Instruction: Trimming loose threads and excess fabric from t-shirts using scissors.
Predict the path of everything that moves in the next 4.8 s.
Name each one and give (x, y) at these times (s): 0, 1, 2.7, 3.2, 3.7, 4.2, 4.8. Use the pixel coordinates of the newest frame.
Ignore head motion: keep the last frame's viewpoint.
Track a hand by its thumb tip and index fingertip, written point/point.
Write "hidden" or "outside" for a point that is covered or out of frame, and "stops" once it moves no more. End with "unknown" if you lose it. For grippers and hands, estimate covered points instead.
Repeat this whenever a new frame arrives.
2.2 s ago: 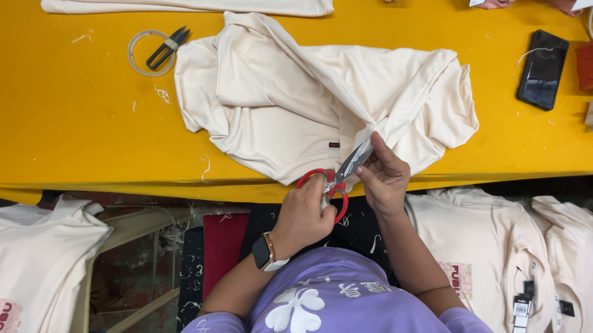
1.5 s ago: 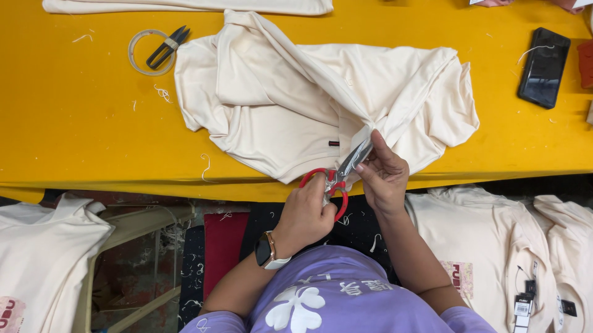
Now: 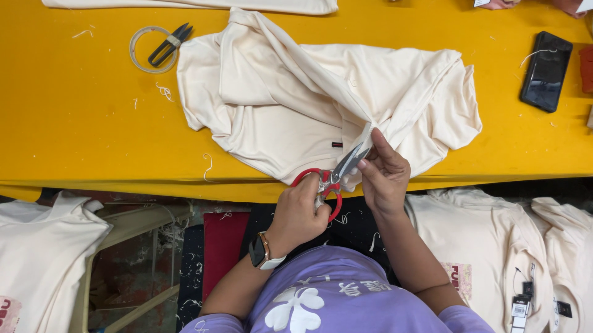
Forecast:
red-handled scissors: (330, 180) (324, 158) outside (317, 181) (303, 188) (312, 198) (321, 197)
cream t-shirt: (327, 102) (328, 102) (330, 89) (333, 103) stops
left hand: (321, 206)/(320, 193) (349, 178)/(334, 156) outside (334, 212)/(332, 190) (326, 203)/(312, 191) (329, 213)/(321, 200) (313, 219)/(312, 203)
right hand: (358, 164)/(378, 133) (357, 163)/(362, 131) unknown

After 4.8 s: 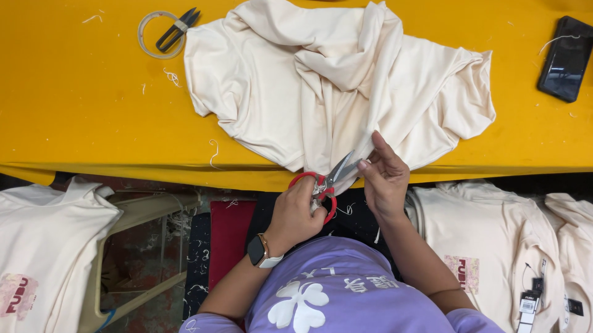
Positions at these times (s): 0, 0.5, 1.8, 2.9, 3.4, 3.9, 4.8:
red-handled scissors: (326, 185) (331, 182) (339, 182) (320, 161) (304, 177) (290, 191) (266, 204)
cream t-shirt: (338, 88) (338, 87) (338, 85) (339, 87) (339, 92) (342, 96) (336, 108)
left hand: (317, 206)/(316, 191) (321, 204)/(323, 187) (329, 204)/(331, 185) (340, 178)/(329, 160) (322, 194)/(315, 182) (303, 209)/(299, 198) (269, 222)/(277, 207)
right hand: (359, 165)/(376, 135) (358, 167)/(379, 138) (360, 170)/(381, 141) (349, 182)/(358, 152) (364, 159)/(375, 119) (359, 135)/(369, 96) (373, 112)/(391, 72)

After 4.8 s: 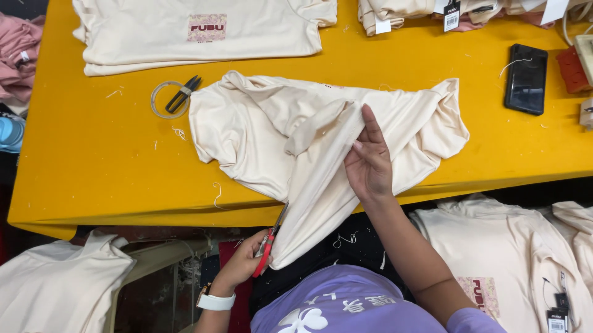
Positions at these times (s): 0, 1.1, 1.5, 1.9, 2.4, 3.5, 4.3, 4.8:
red-handled scissors: (271, 239) (314, 196) (321, 195) (323, 197) (327, 195) (298, 190) (313, 197) (314, 198)
cream t-shirt: (324, 143) (319, 138) stops
left hand: (275, 256)/(281, 241) (311, 216)/(308, 198) (316, 218)/(314, 200) (317, 220)/(317, 204) (323, 218)/(324, 201) (316, 201)/(308, 189) (309, 217)/(310, 197) (310, 220)/(310, 200)
right hand: (355, 144)/(366, 109) (346, 172)/(361, 138) (346, 175)/(362, 141) (350, 173)/(364, 144) (346, 178)/(363, 146) (334, 173)/(344, 140) (333, 177)/(348, 145) (334, 179)/(350, 147)

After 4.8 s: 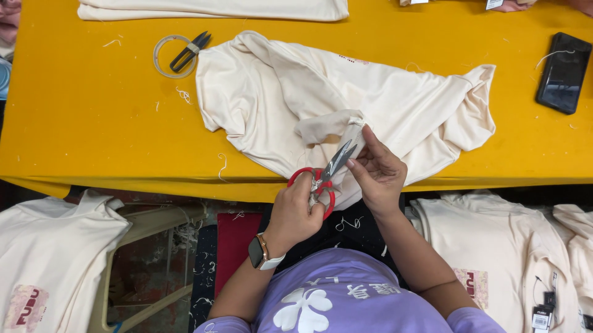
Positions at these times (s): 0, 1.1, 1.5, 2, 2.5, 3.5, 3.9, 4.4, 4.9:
red-handled scissors: (323, 179) (329, 174) (328, 175) (335, 136) (49, 161) (182, 144) (248, 149) (283, 179) (289, 181)
cream t-shirt: (336, 110) (336, 111) (335, 111) (341, 111) (317, 129) (343, 112) (352, 90) (347, 93) (349, 96)
left hand: (318, 202)/(319, 180) (322, 196)/(324, 175) (323, 196)/(328, 175) (326, 133)/(333, 114) (110, 165)/(85, 153) (212, 166)/(214, 139) (268, 160)/(269, 133) (302, 193)/(306, 171) (303, 195)/(315, 174)
right hand: (347, 161)/(369, 128) (345, 163)/(368, 130) (344, 164)/(365, 131) (334, 160)/(366, 111) (374, 193)/(361, 189) (489, 73)/(499, 57) (339, 121)/(330, 114) (332, 136)/(339, 104) (337, 156)/(352, 112)

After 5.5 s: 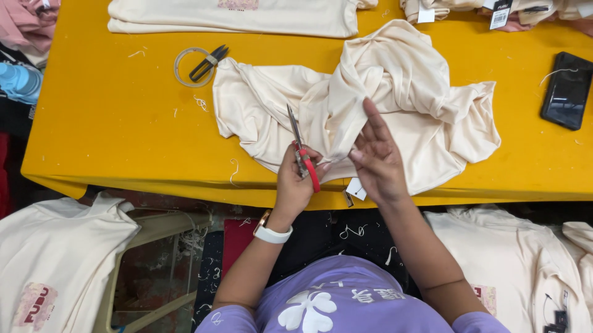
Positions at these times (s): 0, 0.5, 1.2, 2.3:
red-handled scissors: (302, 153) (314, 163) (330, 197) (335, 193)
left hand: (329, 165)/(314, 155) (340, 175)/(325, 166) (321, 217)/(320, 203) (326, 212)/(330, 201)
right hand: (352, 154)/(366, 104) (353, 169)/(369, 166) (358, 175)/(374, 146) (353, 179)/(370, 146)

